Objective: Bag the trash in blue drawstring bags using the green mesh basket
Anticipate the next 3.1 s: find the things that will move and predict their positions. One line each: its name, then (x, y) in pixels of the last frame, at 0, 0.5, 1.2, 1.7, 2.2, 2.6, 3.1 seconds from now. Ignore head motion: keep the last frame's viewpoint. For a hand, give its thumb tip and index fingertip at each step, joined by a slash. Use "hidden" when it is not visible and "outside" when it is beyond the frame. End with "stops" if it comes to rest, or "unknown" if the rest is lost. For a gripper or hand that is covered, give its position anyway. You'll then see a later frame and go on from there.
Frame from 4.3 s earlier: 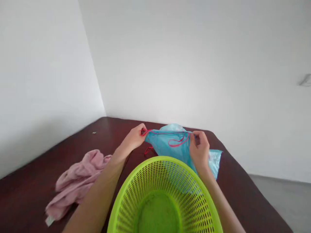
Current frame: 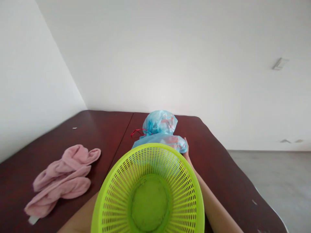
blue drawstring bag: (163, 141) (169, 138) (188, 148) (223, 171) (239, 197) (246, 210) (222, 185)
right hand: (175, 155)/(176, 141) (192, 145)/(192, 148) (208, 147)/(208, 153) (240, 154)/(240, 156) (245, 157)/(251, 159) (216, 195)/(217, 178) (206, 167)/(208, 158)

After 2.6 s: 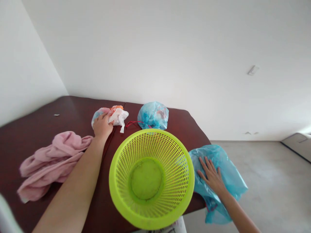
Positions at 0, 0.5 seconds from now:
blue drawstring bag: (218, 178) (204, 162)
right hand: (198, 171)/(199, 159) (193, 150)/(194, 144)

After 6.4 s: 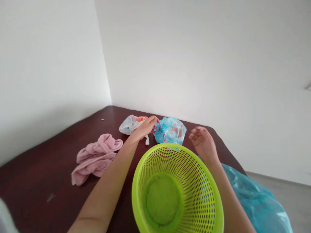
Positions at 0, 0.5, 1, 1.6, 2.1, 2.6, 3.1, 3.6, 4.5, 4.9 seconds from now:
left hand: (159, 117)/(159, 123) (165, 121)/(161, 114) (169, 127)/(166, 127) (168, 125)/(167, 125) (161, 121)/(161, 121) (166, 128)/(167, 126) (165, 128)/(166, 128) (165, 125)/(164, 126) (169, 127)/(168, 128) (170, 129)/(168, 130)
right hand: (198, 130)/(196, 130) (167, 128)/(168, 132) (174, 124)/(164, 133) (170, 129)/(172, 130) (174, 127)/(174, 129) (175, 127)/(174, 129) (170, 132)/(172, 133) (171, 129)/(173, 127) (173, 129)/(173, 130) (173, 128)/(174, 130)

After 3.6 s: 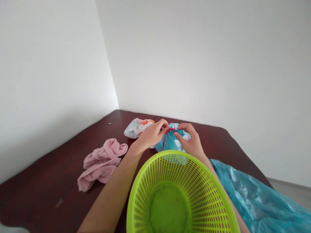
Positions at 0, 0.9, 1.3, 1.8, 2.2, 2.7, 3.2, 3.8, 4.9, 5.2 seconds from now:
left hand: (168, 129)/(168, 129) (173, 131)/(171, 132) (174, 133)/(172, 134) (172, 130)/(168, 131) (175, 132)/(172, 133) (173, 131)/(172, 132) (175, 134)/(173, 134) (171, 133)/(174, 132) (165, 134)/(169, 131) (161, 130)/(164, 126)
right hand: (175, 133)/(177, 131) (177, 133)/(178, 134) (177, 132)/(178, 134) (175, 136)/(179, 137) (174, 134)/(176, 135) (175, 137)/(176, 134) (176, 133)/(182, 119) (183, 128)/(189, 121) (183, 127)/(184, 131) (199, 123)/(195, 130)

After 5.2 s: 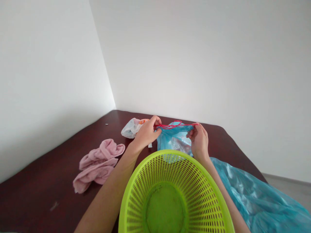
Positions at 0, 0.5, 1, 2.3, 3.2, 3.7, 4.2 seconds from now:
left hand: (158, 129)/(160, 126) (149, 124)/(154, 120) (165, 137)/(165, 132) (170, 123)/(165, 123) (147, 128)/(150, 125) (137, 124)/(136, 119) (136, 115)/(137, 118)
right hand: (195, 121)/(192, 129) (201, 121)/(198, 128) (218, 120)/(196, 126) (183, 131)/(177, 125) (194, 137)/(192, 134) (200, 135)/(201, 132) (200, 126)/(207, 130)

